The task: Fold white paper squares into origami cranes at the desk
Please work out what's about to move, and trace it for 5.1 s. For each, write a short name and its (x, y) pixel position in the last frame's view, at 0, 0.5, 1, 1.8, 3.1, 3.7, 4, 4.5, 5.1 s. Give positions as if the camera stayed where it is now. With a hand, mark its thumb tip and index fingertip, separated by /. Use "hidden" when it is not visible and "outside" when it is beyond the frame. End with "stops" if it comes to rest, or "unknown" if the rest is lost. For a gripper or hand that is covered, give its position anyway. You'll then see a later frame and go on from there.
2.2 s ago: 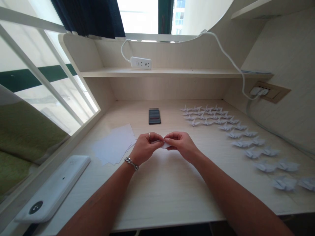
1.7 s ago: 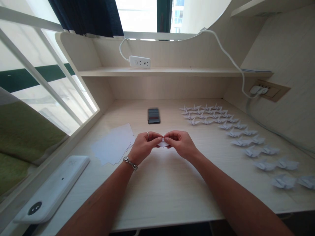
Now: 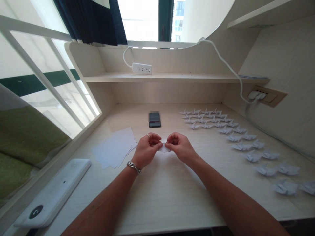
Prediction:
left hand: (165, 144)/(161, 140) (165, 146)/(162, 142) (165, 145)/(164, 141) (163, 146)/(162, 143) (163, 146)/(167, 139) (165, 144)/(165, 143) (166, 145)/(165, 145) stops

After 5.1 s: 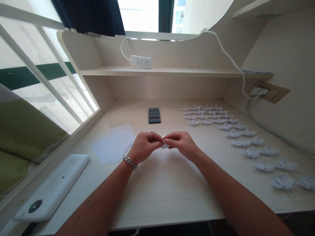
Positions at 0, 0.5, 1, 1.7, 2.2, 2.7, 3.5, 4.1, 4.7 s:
left hand: (164, 143)/(164, 142) (164, 140)/(162, 136) (165, 140)/(161, 138) (163, 138)/(163, 140) (162, 139)/(163, 140) (162, 140)/(163, 141) (161, 142)/(162, 145) (160, 141)/(161, 144) (161, 140)/(161, 141)
right hand: (164, 141)/(163, 140) (165, 139)/(164, 138) (163, 140)/(162, 140) (165, 140)/(164, 142) (166, 140)/(164, 142) (165, 140)/(163, 143) (165, 143)/(163, 145) (166, 142)/(165, 143) (168, 143)/(167, 145)

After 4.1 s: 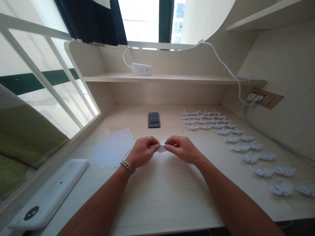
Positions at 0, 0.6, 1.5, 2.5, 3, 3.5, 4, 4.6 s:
partly folded white origami paper: (162, 148) (164, 148) (163, 150) (164, 140) (163, 140) (163, 142) stops
left hand: (160, 145)/(160, 148) (161, 145)/(161, 146) (162, 146)/(160, 150) (165, 144)/(162, 140) (163, 142)/(161, 138) (164, 142)/(162, 141) (164, 143)/(162, 141) (165, 144)/(163, 143)
right hand: (166, 146)/(165, 147) (168, 147)/(167, 150) (164, 150)/(163, 153) (163, 142)/(164, 143) (164, 142)/(163, 138) (164, 142)/(163, 140) stops

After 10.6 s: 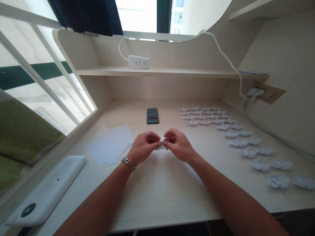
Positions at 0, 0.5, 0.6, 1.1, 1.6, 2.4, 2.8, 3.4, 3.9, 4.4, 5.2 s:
right hand: (162, 142)/(164, 137) (163, 143)/(165, 139) (164, 142)/(166, 138) (163, 143)/(165, 139) (164, 140)/(167, 137) (162, 141)/(163, 141) (162, 141)/(163, 141) (158, 146)/(159, 144) (160, 146)/(160, 144) (161, 146)/(159, 145) (161, 145)/(161, 142)

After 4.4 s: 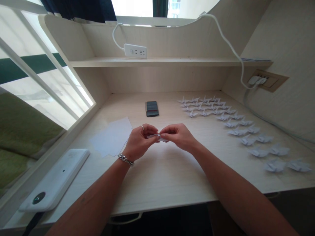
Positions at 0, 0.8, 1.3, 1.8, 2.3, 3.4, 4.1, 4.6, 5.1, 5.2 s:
partly folded white origami paper: (159, 137) (160, 137) (161, 136) (161, 137) (161, 135) (161, 139) (161, 140) (157, 129) stops
left hand: (162, 137)/(158, 133) (162, 138)/(158, 132) (163, 137)/(157, 131) (161, 134)/(156, 132) (160, 133)/(154, 130) (160, 137)/(160, 139) (159, 139)/(161, 141) (162, 132)/(159, 133) stops
right hand: (161, 137)/(159, 136) (161, 136)/(161, 133) (163, 133)/(164, 134) (163, 134)/(164, 133) (165, 132)/(166, 128) (163, 136)/(161, 140) (163, 138)/(163, 141) (161, 129)/(161, 131) stops

